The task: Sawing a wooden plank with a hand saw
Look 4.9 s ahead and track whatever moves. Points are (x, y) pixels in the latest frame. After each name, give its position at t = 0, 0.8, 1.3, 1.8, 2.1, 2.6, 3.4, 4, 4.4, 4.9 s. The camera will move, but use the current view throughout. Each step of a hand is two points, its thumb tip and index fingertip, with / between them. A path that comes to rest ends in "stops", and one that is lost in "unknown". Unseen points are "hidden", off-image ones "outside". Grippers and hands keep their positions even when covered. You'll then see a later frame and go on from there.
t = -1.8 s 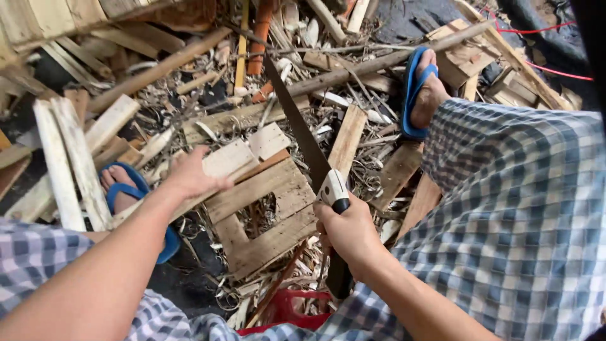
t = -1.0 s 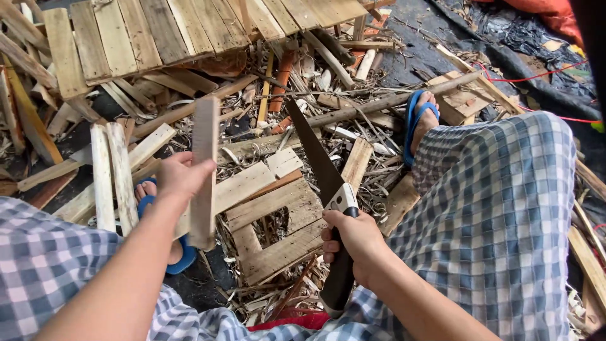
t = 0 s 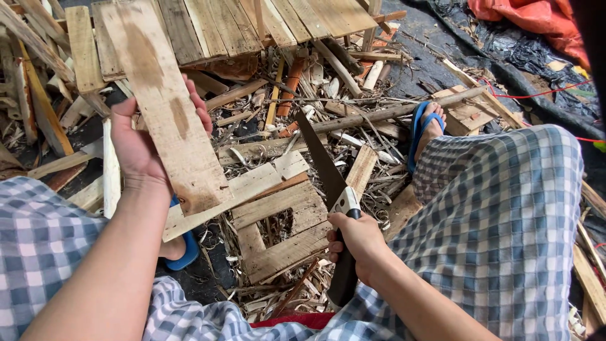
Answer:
hand saw with black and white handle: (342, 197) (347, 184) (296, 168) (261, 196) (257, 200) (256, 201) (265, 206) (261, 209) (260, 202) (337, 177)
shorter pale plank with brown stains: (166, 109) (148, 105) (177, 107) (177, 111) (176, 112) (175, 114) (181, 116) (187, 109) (180, 118) (204, 118)
left hand: (140, 97)/(184, 72) (104, 80)/(162, 50) (154, 94)/(175, 74) (154, 94)/(170, 70) (149, 89)/(171, 66) (148, 90)/(167, 70) (144, 94)/(154, 79) (151, 97)/(167, 83) (153, 101)/(175, 88) (210, 122)/(204, 106)
right hand: (333, 218)/(336, 221) (335, 209)/(337, 213) (296, 210)/(294, 187) (276, 245)/(264, 188) (272, 251)/(259, 189) (274, 254)/(260, 192) (280, 255)/(268, 205) (282, 262)/(268, 206) (285, 259)/(269, 199) (327, 216)/(328, 201)

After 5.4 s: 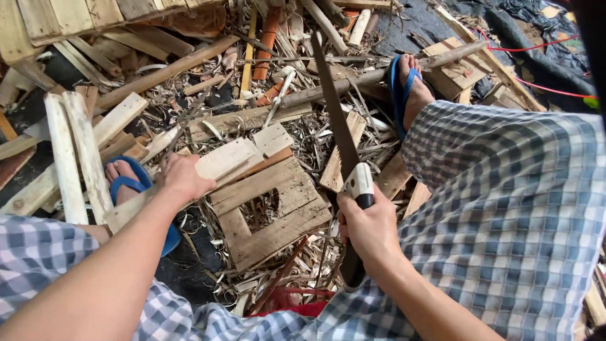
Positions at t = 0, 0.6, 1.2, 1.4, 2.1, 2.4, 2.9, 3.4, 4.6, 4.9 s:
hand saw with black and white handle: (352, 169) (317, 181) (310, 186) (311, 186) (300, 197) (299, 198) (299, 199) (301, 201) (285, 183) (283, 182)
shorter pale plank with brown stains: (187, 182) (194, 183) (196, 183) (197, 180) (194, 180) (194, 177) (195, 178) (192, 188) (197, 194) (195, 195)
left hand: (217, 185)/(200, 159) (221, 182)/(203, 159) (224, 196)/(202, 160) (213, 195)/(206, 162) (211, 194)/(209, 160) (211, 196)/(206, 161) (217, 189)/(210, 157) (230, 144)/(226, 170) (225, 150)/(225, 171) (224, 148)/(224, 169)
right hand: (345, 196)/(346, 199) (315, 209)/(319, 198) (313, 216)/(316, 198) (312, 217)/(315, 199) (305, 227)/(310, 203) (305, 228)/(309, 203) (304, 232)/(307, 207) (310, 234)/(306, 215) (290, 216)/(288, 197) (291, 212)/(290, 193)

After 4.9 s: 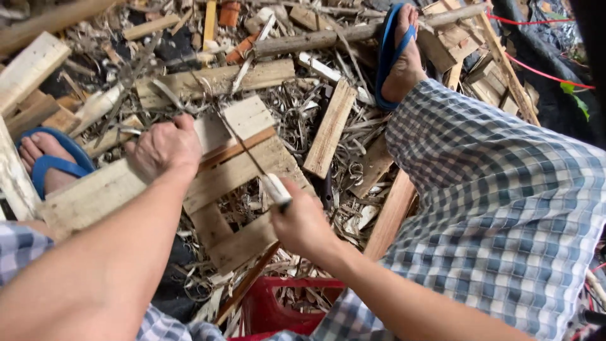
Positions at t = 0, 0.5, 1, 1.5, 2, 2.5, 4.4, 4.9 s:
hand saw with black and white handle: (263, 174) (257, 168) (247, 155) (250, 156) (261, 178) (280, 201) (293, 228) (286, 222)
shorter pale plank with brown stains: (136, 173) (139, 172) (135, 174) (134, 174) (132, 175) (132, 173) (124, 175) (117, 176)
longer pale plank with a saw cut: (249, 117) (251, 117) (246, 117) (247, 120) (244, 118) (244, 117) (236, 114) (231, 112)
left hand: (180, 115)/(177, 139) (178, 116)/(177, 139) (174, 113)/(181, 146) (170, 114)/(177, 147) (172, 112)/(169, 138) (173, 113)/(171, 136) (161, 119)/(159, 143) (161, 113)/(162, 137)
right hand: (273, 213)/(270, 187) (270, 209)/(267, 183) (268, 201)/(263, 169) (269, 205)/(265, 177) (270, 220)/(266, 194) (289, 238)/(286, 201) (292, 252)/(286, 221) (287, 246)/(278, 217)

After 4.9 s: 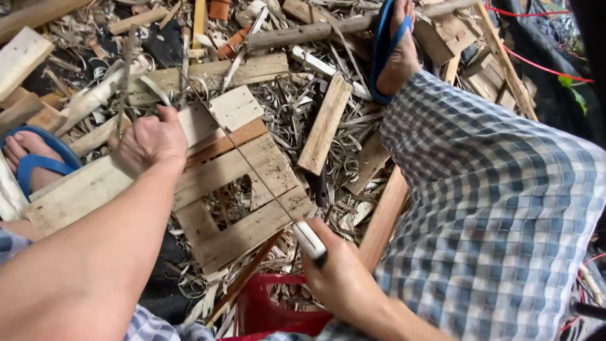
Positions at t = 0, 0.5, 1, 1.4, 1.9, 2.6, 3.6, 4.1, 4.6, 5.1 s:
hand saw with black and white handle: (291, 219) (284, 210) (284, 140) (293, 217) (276, 191) (278, 191) (266, 183) (286, 208) (282, 213) (265, 173)
left hand: (166, 106)/(166, 130) (159, 99)/(166, 137) (164, 110)/(165, 144) (162, 104)/(172, 140) (173, 111)/(173, 138) (168, 110)/(169, 137) (167, 109)/(170, 129) (161, 97)/(157, 127) (169, 100)/(168, 132) (175, 101)/(178, 124)
right hand: (291, 243)/(282, 214) (290, 233)/(280, 209) (289, 191)/(285, 168) (302, 257)/(294, 235) (281, 228)/(277, 203) (275, 221)/(275, 195) (269, 221)/(266, 192) (296, 247)/(290, 217) (296, 249)/(287, 222) (274, 207)/(269, 183)

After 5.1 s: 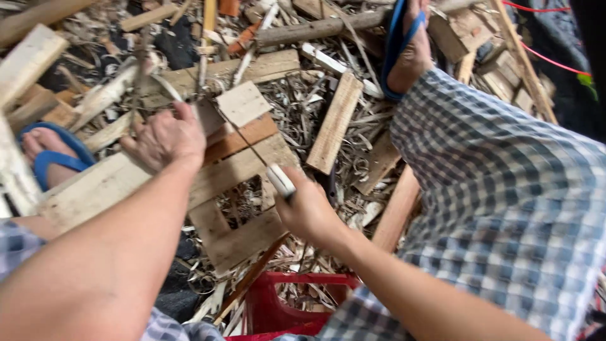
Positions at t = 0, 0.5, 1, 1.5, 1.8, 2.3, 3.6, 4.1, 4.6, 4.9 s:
hand saw with black and white handle: (267, 168) (259, 164) (312, 179) (308, 184) (309, 191) (306, 192) (302, 192) (301, 191) (305, 193) (302, 198)
shorter pale plank with brown stains: (130, 170) (128, 175) (135, 157) (136, 149) (140, 161) (134, 147) (134, 140) (134, 143) (138, 145) (134, 155)
left hand: (177, 100)/(181, 123) (175, 106)/(175, 127) (183, 94)/(173, 114) (167, 174)/(134, 120) (93, 162)/(46, 145) (25, 189)/(30, 190) (48, 189)/(46, 180) (37, 190)/(32, 180) (32, 192)/(30, 185) (22, 204)/(34, 199)
right hand: (277, 201)/(272, 177) (269, 203)/(265, 176) (310, 220)/(309, 191) (310, 229)/(305, 210) (313, 233)/(308, 211) (312, 234)/(307, 209) (311, 234)/(306, 198) (312, 234)/(306, 196) (313, 237)/(307, 202) (311, 241)/(306, 205)

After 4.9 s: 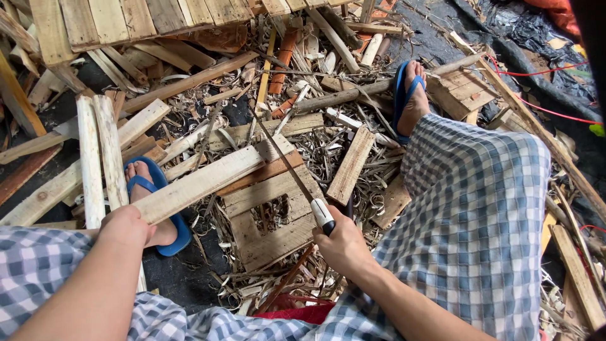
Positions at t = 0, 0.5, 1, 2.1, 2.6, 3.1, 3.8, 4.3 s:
hand saw with black and white handle: (312, 201) (314, 203) (318, 207) (308, 211) (309, 207) (314, 222) (301, 214) (279, 176)
shorter pale plank with brown stains: (199, 184) (197, 184) (202, 186) (196, 198) (201, 200) (195, 200) (187, 197) (196, 204)
longer pale plank with a saw cut: (276, 148) (273, 148) (285, 147) (277, 153) (278, 148) (274, 149) (262, 142) (277, 151)
left hand: (126, 212)/(132, 211) (128, 216)/(134, 214) (220, 146)/(211, 146) (231, 159)/(229, 186) (237, 150)/(236, 166) (230, 151)/(232, 174) (223, 146)/(224, 173) (231, 150)/(230, 166)
right hand: (317, 234)/(317, 208) (316, 239)/(321, 206) (322, 242)/(322, 211) (317, 238)/(310, 217) (316, 227)/(308, 207) (317, 237)/(309, 216) (317, 245)/(305, 219) (289, 207)/(286, 193)

